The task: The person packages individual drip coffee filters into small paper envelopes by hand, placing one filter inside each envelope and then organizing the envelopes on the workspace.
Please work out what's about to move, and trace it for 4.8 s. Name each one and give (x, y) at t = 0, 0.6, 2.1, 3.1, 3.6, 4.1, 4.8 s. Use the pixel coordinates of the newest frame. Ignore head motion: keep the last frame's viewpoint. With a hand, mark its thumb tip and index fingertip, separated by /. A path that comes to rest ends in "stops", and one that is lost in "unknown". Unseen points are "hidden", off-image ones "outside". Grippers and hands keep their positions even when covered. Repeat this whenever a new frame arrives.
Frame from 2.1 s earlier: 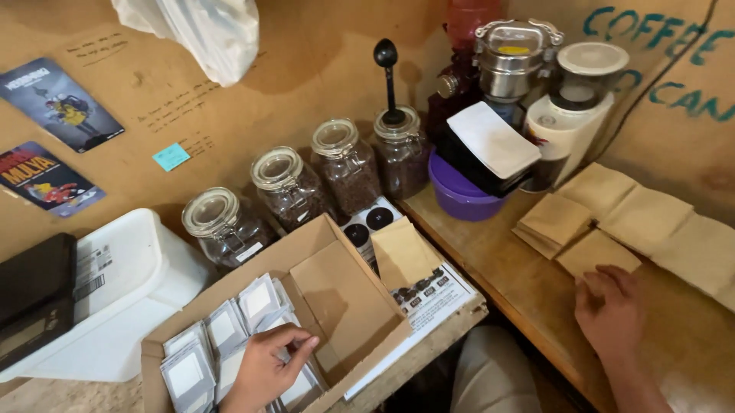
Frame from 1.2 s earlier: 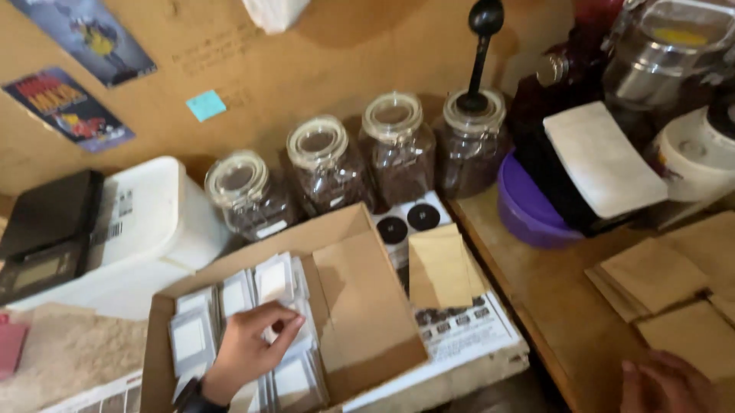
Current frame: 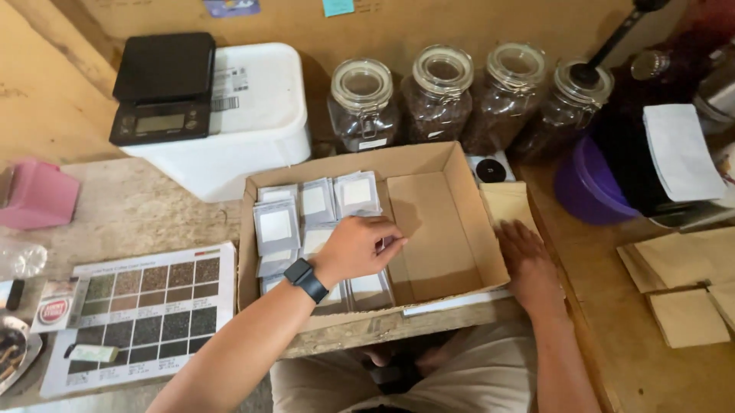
brown paper envelope: (508, 208) (509, 214) (383, 232) (353, 227) (353, 229) (355, 232) (357, 236)
left hand: (399, 239)/(396, 244) (401, 245)/(398, 249) (360, 243)/(344, 235) (371, 261)/(359, 263) (366, 262)/(362, 268) (367, 266)/(363, 269) (370, 274)/(367, 274)
right hand: (504, 249)/(494, 227) (510, 244)/(506, 240) (411, 245)/(407, 238) (374, 267)/(368, 246) (377, 271)/(373, 257) (375, 274)/(373, 260) (371, 277)/(371, 265)

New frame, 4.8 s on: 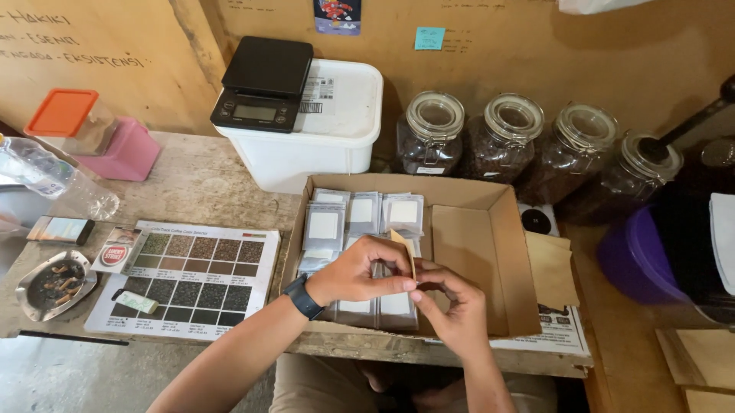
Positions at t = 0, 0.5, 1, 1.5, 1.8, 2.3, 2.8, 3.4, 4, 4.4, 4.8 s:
brown paper envelope: (404, 250) (403, 250) (376, 255) (387, 276) (388, 281) (372, 281) (362, 281) (366, 280) (361, 280) (377, 277) (326, 250)
left hand: (415, 286)/(410, 287) (416, 278)/(411, 288) (407, 284)/(404, 291) (406, 291)/(403, 300) (408, 306)/(415, 309) (357, 250)/(362, 222) (367, 261)/(370, 223) (367, 257)/(369, 215) (365, 250)/(364, 211) (367, 263)/(365, 222) (310, 242)/(305, 208)
right hand: (411, 291)/(413, 280) (414, 289)/(410, 282) (418, 284)/(422, 289) (413, 306)/(416, 293) (414, 312)/(415, 301) (405, 308)/(401, 312) (380, 326)/(377, 313) (372, 332)/(371, 305) (370, 332)/(361, 302) (368, 325)/(370, 304) (405, 299)/(394, 285)

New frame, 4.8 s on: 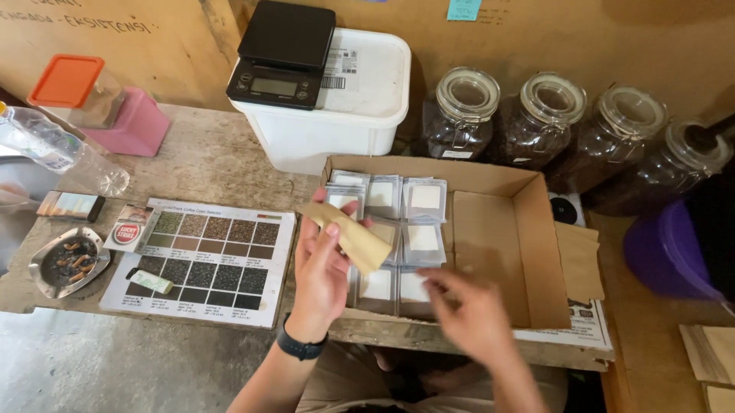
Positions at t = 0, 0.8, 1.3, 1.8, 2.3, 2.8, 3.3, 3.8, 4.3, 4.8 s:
brown paper envelope: (348, 235) (348, 237) (349, 239) (352, 241) (354, 244) (355, 242) (359, 238) (345, 236) (359, 257) (366, 262)
white drip coffee filter: (415, 288) (415, 288) (415, 288) (416, 292) (415, 292) (419, 287) (431, 271) (414, 288) (414, 300) (417, 303)
left hand: (332, 227)/(325, 190) (334, 226)/(324, 196) (336, 228)/(326, 196) (337, 228)/(328, 196) (341, 231)/(330, 199) (344, 229)/(332, 199) (346, 223)/(337, 196) (326, 230)/(326, 197) (354, 272)/(341, 216) (362, 280)/(347, 223)
right hand: (427, 288)/(416, 273) (427, 292)/(435, 297) (431, 298)/(437, 302) (425, 305)/(421, 281) (425, 312)/(423, 283) (427, 302)/(428, 280) (454, 254)/(442, 254) (417, 261)/(419, 256) (410, 264)/(406, 263) (410, 271)/(406, 264)

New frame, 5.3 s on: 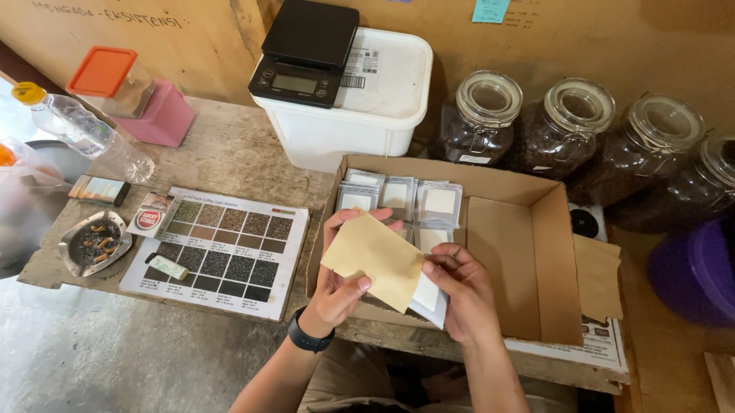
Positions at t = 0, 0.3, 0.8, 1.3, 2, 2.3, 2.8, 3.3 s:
brown paper envelope: (373, 259) (380, 263) (410, 225) (374, 248) (407, 255) (419, 260) (459, 270) (490, 298)
white drip coffee filter: (426, 295) (432, 288) (471, 259) (407, 282) hidden hidden hidden hidden
left hand: (368, 278)/(359, 217) (377, 285)/(361, 221) (386, 251)/(343, 193) (356, 223)/(363, 212) (390, 239)/(397, 223) (409, 249)/(415, 229) (442, 272)/(438, 224) (471, 291)/(482, 291)
right hand: (426, 267)/(435, 255) (436, 273)/(436, 250) (454, 259)/(473, 238) (416, 291)/(416, 282) (431, 288)/(430, 275) (435, 291)/(438, 275) (478, 296)/(477, 289) (514, 319)/(541, 306)

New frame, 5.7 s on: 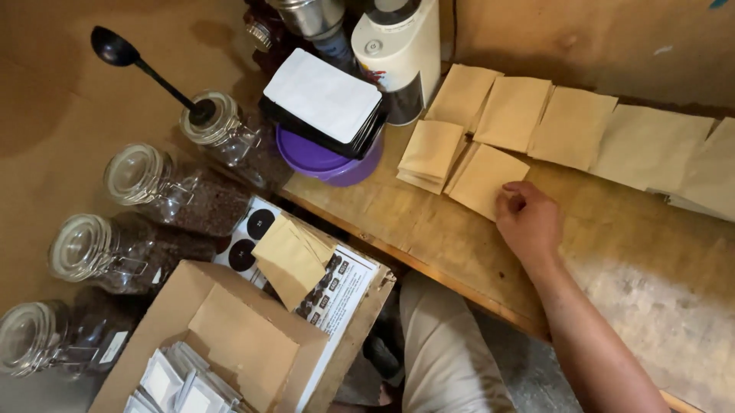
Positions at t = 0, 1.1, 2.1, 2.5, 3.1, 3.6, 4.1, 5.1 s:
brown paper envelope: (289, 260) (289, 260) (297, 256) (295, 267) (189, 411) outside outside outside
left hand: outside (296, 330)/(287, 318) (292, 278)/(288, 292) (277, 267)/(273, 273) outside/(151, 410) outside outside outside
right hand: (502, 197)/(505, 190) (475, 216)/(474, 187) (454, 220)/(466, 197) (448, 223)/(465, 195) (465, 230)/(480, 209) (280, 288)/(268, 267) (292, 277)/(280, 226) outside/(153, 406)

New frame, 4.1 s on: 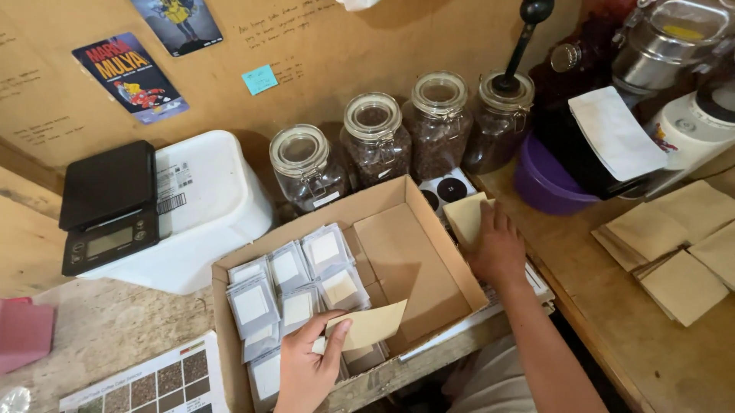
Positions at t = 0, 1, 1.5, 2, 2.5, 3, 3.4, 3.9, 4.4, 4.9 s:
brown paper envelope: (366, 326) (353, 324) (361, 306) (318, 312) (316, 314) (304, 324) (314, 344) (302, 351) (276, 366) (295, 371)
left hand: (345, 324)/(348, 318) (322, 316)/(331, 316) (325, 316)/(331, 319) (332, 322)/(332, 326) (342, 329)/(344, 329) (340, 333)/(338, 344) (323, 342)/(334, 352) (272, 331)/(301, 286) (263, 373)/(262, 317) (270, 392)/(269, 322)
right hand: (462, 246)/(486, 203) (406, 297)/(412, 263) (390, 291)/(391, 271) (342, 335)/(336, 314) (353, 341)/(348, 319) (361, 332)/(348, 337) (354, 341)/(349, 340) (343, 370)/(338, 371) (341, 375)/(337, 370) (354, 372)/(350, 367)

